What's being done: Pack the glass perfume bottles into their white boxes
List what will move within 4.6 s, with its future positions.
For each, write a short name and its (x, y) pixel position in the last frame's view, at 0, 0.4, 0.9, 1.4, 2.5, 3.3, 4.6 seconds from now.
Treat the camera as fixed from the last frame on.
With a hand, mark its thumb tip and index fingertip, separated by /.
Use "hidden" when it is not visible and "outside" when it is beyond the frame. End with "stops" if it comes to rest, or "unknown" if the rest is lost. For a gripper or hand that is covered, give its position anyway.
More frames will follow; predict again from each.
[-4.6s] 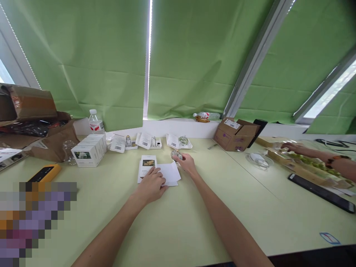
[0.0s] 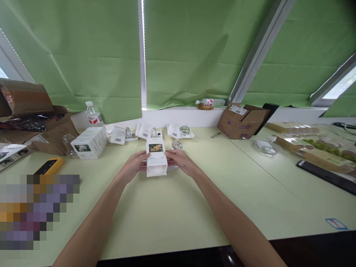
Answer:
right hand: (165, 152)/(162, 155) (165, 156)/(162, 150) (165, 154)/(161, 156) (160, 156)/(156, 161) (162, 156)/(157, 155) (164, 159)/(160, 157) (165, 154)/(163, 158)

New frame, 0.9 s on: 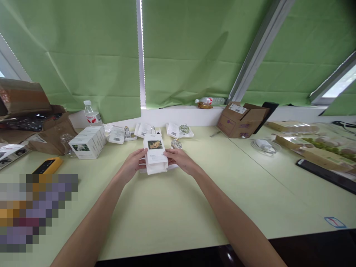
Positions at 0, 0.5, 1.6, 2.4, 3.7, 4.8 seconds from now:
white perfume box with yellow flower picture: (156, 151) (155, 156) (154, 154) (158, 159) (159, 156) (153, 159)
left hand: (149, 150)/(153, 150) (152, 150)/(158, 154) (152, 153)/(148, 150) (154, 156)/(153, 155) (155, 154)/(156, 153) (152, 152)/(152, 150)
right hand: (164, 153)/(160, 156) (159, 156)/(155, 160) (161, 155)/(156, 154) (163, 158)/(159, 156) (164, 153)/(162, 158) (159, 158)/(156, 163)

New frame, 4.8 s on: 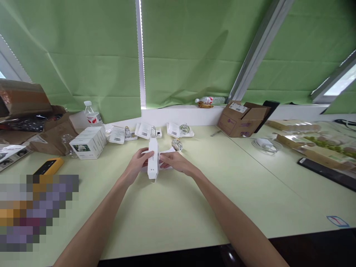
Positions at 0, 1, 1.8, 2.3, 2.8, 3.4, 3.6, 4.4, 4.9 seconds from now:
white perfume box with yellow flower picture: (154, 159) (155, 156) (153, 153) (152, 152) (156, 151) stops
left hand: (152, 152)/(153, 150) (151, 150)/(153, 151) (150, 151)/(147, 149) (148, 150)/(146, 148) (151, 150)/(152, 144) (159, 164)/(156, 145) (157, 158)/(153, 143) (154, 153)/(153, 145) (149, 151)/(153, 144)
right hand: (160, 157)/(156, 162) (160, 154)/(154, 159) (163, 153)/(160, 141) (161, 165)/(156, 148) (164, 160)/(160, 146) (167, 156)/(163, 146) (165, 157)/(162, 145) (163, 164)/(161, 143) (164, 155)/(162, 143)

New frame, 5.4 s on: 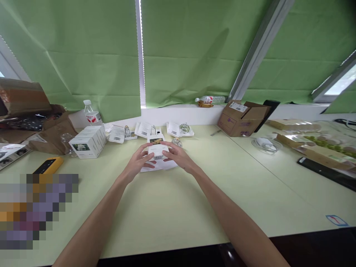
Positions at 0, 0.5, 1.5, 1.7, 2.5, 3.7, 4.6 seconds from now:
right hand: (163, 152)/(161, 143) (163, 155)/(160, 143) (163, 157)/(160, 143) (164, 157)/(160, 143) (165, 160)/(160, 144) (160, 159)/(159, 143) (162, 155)/(159, 143)

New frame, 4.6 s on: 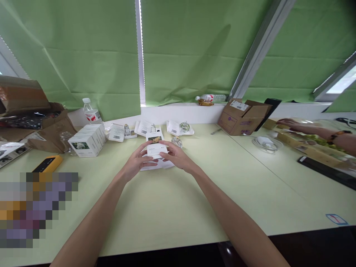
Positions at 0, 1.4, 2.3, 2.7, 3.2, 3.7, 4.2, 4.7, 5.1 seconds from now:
white perfume box with yellow flower picture: (156, 146) (156, 146) (156, 147) (156, 147) (155, 147) (156, 147) (149, 152) (129, 156) (129, 158)
left hand: (154, 157)/(153, 141) (155, 157)/(153, 142) (155, 155)/(153, 143) (155, 155)/(153, 143) (155, 155)/(154, 145) (151, 150)/(152, 142) (149, 148)/(148, 146) (130, 150)/(123, 147) (134, 148)/(130, 144)
right hand: (161, 154)/(159, 142) (162, 157)/(159, 142) (162, 157)/(160, 142) (162, 157)/(159, 143) (162, 156)/(159, 145) (163, 153)/(158, 144) (160, 155)/(157, 149) (163, 152)/(160, 152) (184, 136)/(179, 137)

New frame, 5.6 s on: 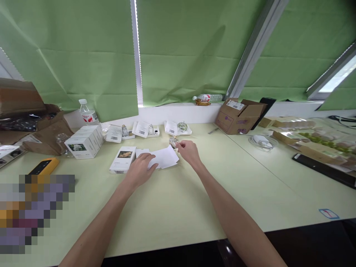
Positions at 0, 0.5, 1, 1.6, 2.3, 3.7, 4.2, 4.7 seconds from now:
clear glass perfume bottle: (174, 142) (174, 142) (174, 144) (166, 147) stops
flat white cardboard insert: (159, 157) (160, 158) (157, 157) (152, 156) stops
small gold bottle cap: hidden hidden hidden (178, 144) (177, 145) (173, 152) (170, 154) (169, 156)
left hand: (156, 164)/(157, 158) (150, 168)/(159, 166) (159, 167)/(159, 164) (152, 168)/(153, 161) (140, 169)/(152, 162) (153, 167)/(151, 165) stops
right hand: (177, 143)/(177, 149) (174, 148)/(171, 147) (172, 149)/(171, 146) (162, 158)/(161, 151) (177, 150)/(176, 139) (175, 155)/(171, 149) (174, 156)/(168, 155) (177, 151)/(173, 147)

